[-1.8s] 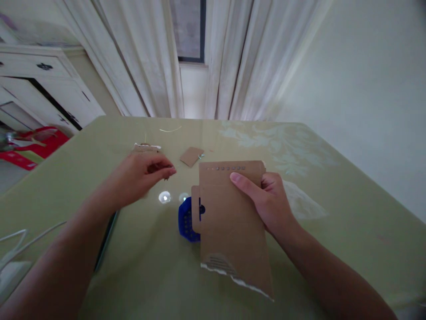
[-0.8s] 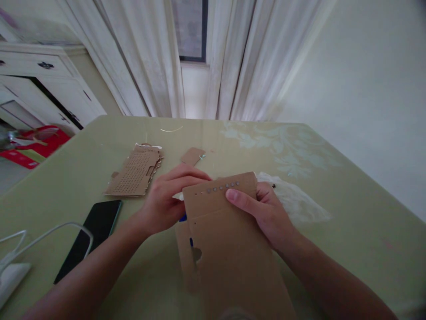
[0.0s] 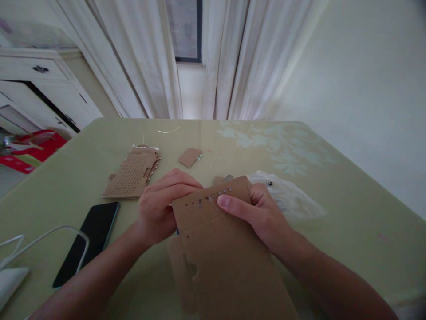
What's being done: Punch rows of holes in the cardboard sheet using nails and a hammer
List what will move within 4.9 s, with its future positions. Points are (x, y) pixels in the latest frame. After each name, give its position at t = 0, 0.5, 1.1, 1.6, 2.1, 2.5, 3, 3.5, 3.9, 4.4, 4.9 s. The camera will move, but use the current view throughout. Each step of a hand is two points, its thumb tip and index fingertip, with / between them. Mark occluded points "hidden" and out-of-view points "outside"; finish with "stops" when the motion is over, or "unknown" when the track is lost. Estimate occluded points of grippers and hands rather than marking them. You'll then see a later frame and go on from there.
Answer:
large cardboard sheet with holes: (228, 256) (227, 249) (231, 237) (232, 239) (224, 250) (222, 255) (258, 226) (248, 234) (224, 248) (214, 260) (225, 255)
steel nail: (200, 203) (204, 193) (190, 228) (166, 190) hidden hidden hidden hidden hidden hidden hidden
steel nail: (214, 196) (217, 188) (221, 181) (223, 178) (212, 192) (211, 200) (268, 156) (250, 166) (217, 191) (207, 201) (214, 189)
steel nail: (230, 189) (230, 187) (236, 179) (239, 176) (231, 188) (230, 193) (284, 158) (266, 165) (233, 186) (225, 194) hidden
left hand: (204, 196)/(206, 201) (200, 195)/(206, 181) (186, 206)/(195, 208) (170, 185)/(166, 188) (188, 173)/(187, 168) (207, 200)/(217, 196) (181, 177)/(184, 175) (181, 187)/(181, 194) (193, 180)/(197, 168) (204, 199)/(208, 199) (200, 190)/(208, 184)
right hand: (218, 199)/(218, 213) (218, 194)/(217, 206) (224, 186)/(235, 209) (226, 184)/(230, 199) (223, 193)/(218, 206) (222, 197)/(216, 210) (277, 157)/(265, 165) (257, 167)/(250, 173) (227, 190)/(218, 196) (219, 202)/(210, 212) (220, 193)/(220, 213)

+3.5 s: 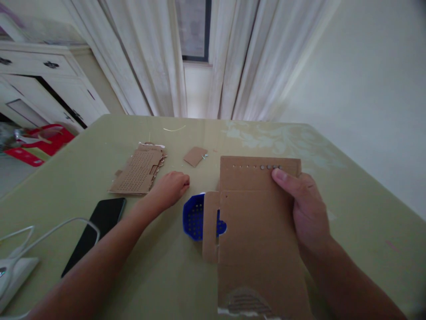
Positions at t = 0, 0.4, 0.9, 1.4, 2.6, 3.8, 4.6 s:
large cardboard sheet with holes: (260, 236) (236, 249) (225, 260) (236, 255) (251, 254) (231, 272) (228, 264)
steel nail: (262, 167) (228, 192) (218, 200) (224, 189) hidden hidden hidden
steel nail: (280, 167) (244, 187) (235, 195) hidden (250, 181) (228, 201) (229, 193)
left hand: (186, 185)/(186, 193) (202, 179)/(206, 167) (214, 198)/(218, 199) (210, 190)/(217, 184) unknown
right hand: (270, 169)/(262, 175) (239, 190)/(228, 196) (231, 202)/(220, 212) (231, 193)/(230, 213) (247, 185)/(266, 218) (232, 212)/(225, 226) (228, 201)/(230, 222)

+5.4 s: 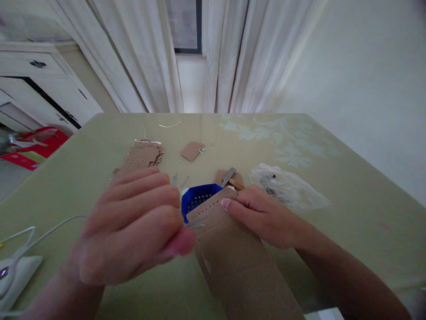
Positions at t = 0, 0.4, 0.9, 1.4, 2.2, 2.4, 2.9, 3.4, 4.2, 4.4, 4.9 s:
large cardboard sheet with holes: (243, 262) (224, 238) (218, 235) (218, 232) (217, 240) (218, 240) (212, 243) stops
steel nail: (177, 181) (166, 181) hidden hidden hidden hidden hidden hidden hidden hidden hidden
steel nail: hidden hidden hidden (170, 178) (177, 179) (181, 184) (185, 191) (183, 192) (185, 192) stops
right hand: (221, 201)/(250, 224) (219, 186)/(233, 199) (211, 192)/(230, 197) (212, 191)/(223, 175) (212, 194)/(219, 182) (213, 195)/(220, 183) (211, 197)/(218, 186) stops

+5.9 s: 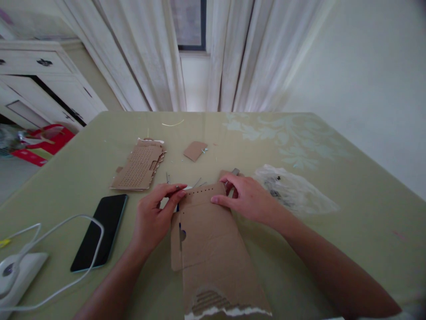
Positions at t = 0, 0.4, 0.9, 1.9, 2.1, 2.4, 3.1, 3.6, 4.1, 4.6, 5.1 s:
large cardboard sheet with holes: (214, 247) (214, 248) (213, 246) (213, 246) (213, 246) (213, 246) (212, 242) (214, 245) (216, 245) (221, 259) (224, 264)
hammer with wooden handle: (235, 173) (235, 173) (235, 181) (198, 166) (179, 184) (188, 172) (196, 168) (188, 182) (184, 188) (227, 152) (235, 154)
blue plastic basket: (182, 230) (182, 230) (182, 230) (182, 230) (182, 230) (182, 230) (182, 230) (182, 230) (182, 230) (193, 253) (190, 225)
steel nail: (186, 191) (187, 191) (188, 191) (190, 191) (189, 192) (190, 191) (187, 193) (190, 199) (194, 205) (197, 212) (198, 210)
left hand: (182, 191)/(186, 187) (183, 191)/(186, 189) (185, 193)/(189, 193) (189, 192)/(193, 194) (188, 192)/(194, 194) (189, 192)/(194, 194) (192, 197)/(190, 186) (196, 204)/(194, 191) (196, 203)/(195, 191) (202, 214)/(205, 197) (204, 201)/(210, 195)
right hand: (211, 199)/(221, 191) (211, 200)/(221, 191) (237, 182)/(246, 183) (213, 170)/(212, 169) (204, 178)/(204, 178) (205, 176)/(204, 175) (211, 174)/(207, 174) (203, 187)/(202, 188) (202, 193)/(202, 192) (231, 157)/(232, 162) (235, 159)/(233, 163)

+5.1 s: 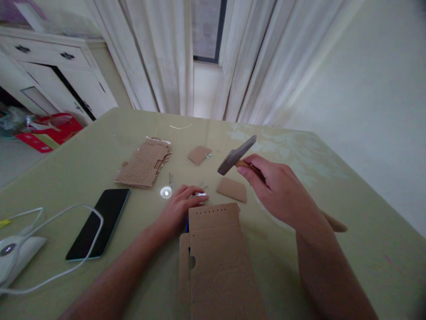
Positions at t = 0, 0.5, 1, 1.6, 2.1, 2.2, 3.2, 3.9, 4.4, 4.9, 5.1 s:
large cardboard sheet with holes: (220, 265) (220, 265) (220, 265) (220, 265) (221, 269) (220, 264) (212, 254) stops
hammer with wooden handle: (242, 163) (235, 166) (235, 169) (235, 168) (234, 168) (234, 169) (230, 171) (216, 190) stops
blue plastic basket: (188, 228) (188, 228) (188, 228) (188, 228) (191, 265) (189, 258) (182, 241) stops
steel nail: (197, 213) (197, 213) (197, 213) (197, 213) (196, 218) (194, 215) (186, 203) (186, 203) hidden hidden hidden
steel nail: hidden hidden hidden hidden hidden hidden (172, 185) (165, 186) (186, 200) (190, 200) (191, 200)
left hand: (203, 205)/(209, 200) (191, 192)/(197, 189) (190, 195)/(198, 188) (187, 197)/(198, 195) (207, 234)/(210, 213) (203, 227)/(206, 207) (174, 183)/(168, 190) (170, 180)/(169, 182) (184, 191)/(182, 193) (186, 197)/(188, 198) (186, 196)/(188, 198)
right hand: (240, 167)/(237, 171) (233, 172)/(235, 177) (233, 173)/(234, 178) (235, 173)/(236, 178) (233, 173)/(234, 177) (233, 174)/(234, 177) (230, 175)/(232, 181) (218, 193)/(224, 200) stops

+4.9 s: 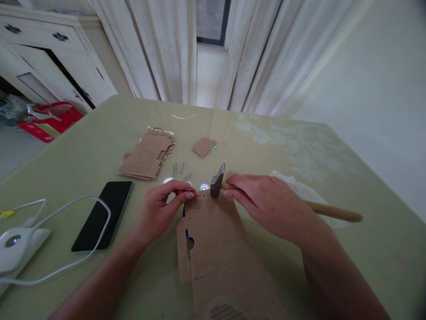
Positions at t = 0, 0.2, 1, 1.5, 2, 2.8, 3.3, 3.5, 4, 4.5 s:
hammer with wooden handle: (225, 186) (225, 186) (226, 168) (210, 186) (222, 179) (214, 185) (224, 186) stops
left hand: (192, 191)/(193, 192) (192, 191)/(194, 193) (193, 193)/(196, 198) (196, 197)/(198, 200) (196, 198)/(199, 200) (202, 207)/(201, 195) (194, 198)/(197, 184) (175, 176)/(178, 174) (184, 182)/(185, 183) (178, 178)/(182, 174)
right hand: (227, 189)/(232, 196) (227, 189)/(231, 197) (221, 179)/(215, 178) (216, 191)/(213, 191) (219, 190)/(216, 189) (212, 193)/(213, 194) (228, 191)/(230, 197) stops

